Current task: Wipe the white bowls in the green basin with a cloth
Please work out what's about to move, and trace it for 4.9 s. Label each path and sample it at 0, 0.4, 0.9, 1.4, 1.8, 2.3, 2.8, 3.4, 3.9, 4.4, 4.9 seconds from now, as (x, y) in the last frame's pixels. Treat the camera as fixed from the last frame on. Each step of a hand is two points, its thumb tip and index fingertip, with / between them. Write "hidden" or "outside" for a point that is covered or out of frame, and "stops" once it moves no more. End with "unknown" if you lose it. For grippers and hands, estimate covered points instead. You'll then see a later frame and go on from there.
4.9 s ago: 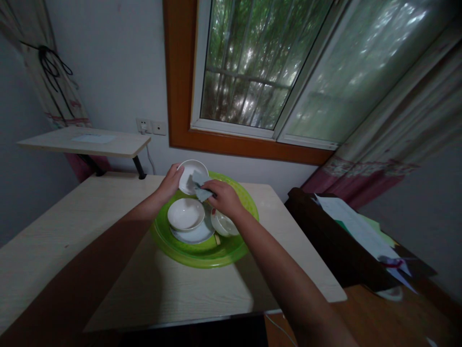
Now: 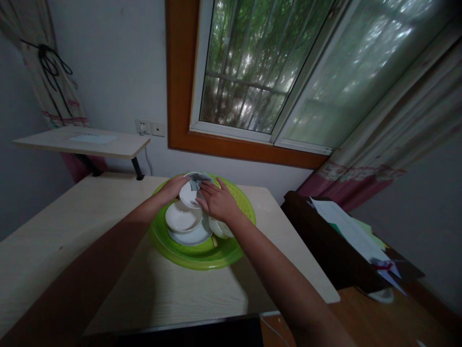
grey-blue cloth: (200, 181) (193, 190) (198, 182) (190, 190) (196, 187) (189, 190) (198, 183) (195, 190) (196, 187) (188, 189) (197, 186)
left hand: (192, 178)/(194, 181) (186, 174)/(188, 178) (190, 175)/(192, 179) (186, 174)/(189, 177) (189, 175)/(191, 179) (186, 174)/(188, 177) (188, 175)/(190, 179) (189, 176)/(188, 177) (188, 174)/(187, 177) (184, 170)/(186, 170) (190, 176)/(189, 171)
right hand: (196, 199)/(197, 193) (193, 206)/(194, 202) (196, 199)/(198, 195) (193, 207)/(189, 202) (195, 201)/(198, 202) (195, 199)/(187, 201) (194, 199)/(199, 195) (200, 201)/(193, 199) (203, 200)/(200, 198) (193, 211)/(184, 196) (203, 201)/(198, 197)

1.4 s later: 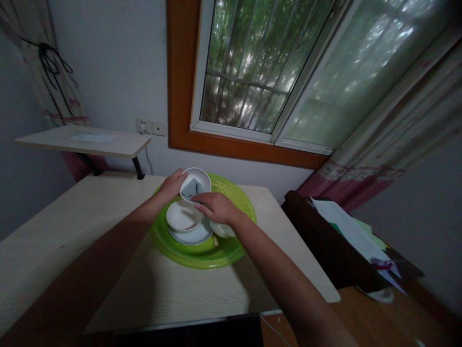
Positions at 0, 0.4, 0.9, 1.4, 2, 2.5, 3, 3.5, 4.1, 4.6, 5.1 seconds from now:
grey-blue cloth: (191, 190) (196, 186) (190, 189) (199, 183) (196, 189) (197, 186) (189, 189) (198, 186) (194, 188) (189, 193) (199, 188)
right hand: (194, 206)/(190, 201) (196, 201)/(199, 201) (196, 198)/(188, 201) (195, 198)/(200, 194) (201, 201)/(194, 198) (204, 199)/(200, 198) (194, 210)/(184, 196) (204, 200)/(199, 197) (203, 202)/(197, 199) (197, 213)/(187, 198) (205, 198)/(202, 196)

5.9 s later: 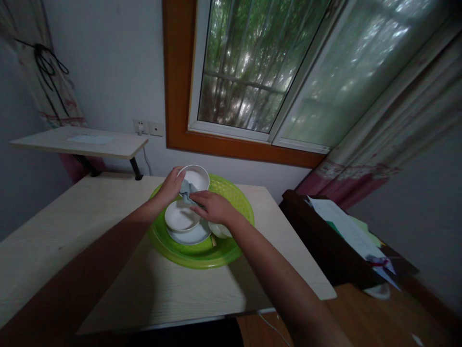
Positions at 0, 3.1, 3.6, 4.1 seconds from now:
grey-blue cloth: (187, 191) (190, 190) (188, 192) (196, 186)
right hand: (191, 208)/(189, 198) (195, 200)/(194, 198) (193, 205)/(189, 193) (201, 194)/(201, 192)

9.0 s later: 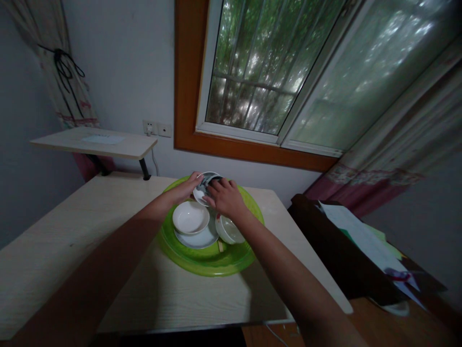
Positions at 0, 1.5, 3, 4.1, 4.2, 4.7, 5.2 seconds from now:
grey-blue cloth: (209, 182) (223, 181) (227, 175) (224, 175) (223, 175) (220, 175) (207, 180)
left hand: (206, 176)/(205, 177) (202, 184)/(211, 179) (212, 190)/(212, 189) (207, 183)/(206, 179) (207, 183)/(206, 180) (209, 187)/(207, 182) unknown
right hand: (204, 198)/(207, 190) (215, 198)/(217, 184) (229, 175)/(222, 175) (223, 182)/(220, 172) (222, 183)/(219, 170) (220, 183)/(214, 171) (212, 191)/(203, 180)

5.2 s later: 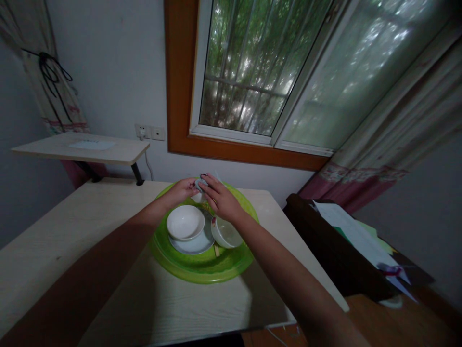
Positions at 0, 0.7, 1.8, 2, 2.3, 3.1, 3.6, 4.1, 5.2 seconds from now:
grey-blue cloth: (201, 184) (201, 184) (219, 193) (219, 193) (202, 184) (207, 181) (218, 191) (204, 183) (224, 185)
right hand: (207, 195)/(196, 184) (206, 196)/(197, 184) (220, 182)/(216, 173) (220, 183)/(216, 172) (206, 198)/(197, 184) (208, 194)/(202, 179) (217, 184)/(216, 172) (204, 199)/(199, 181) (207, 196)/(217, 173)

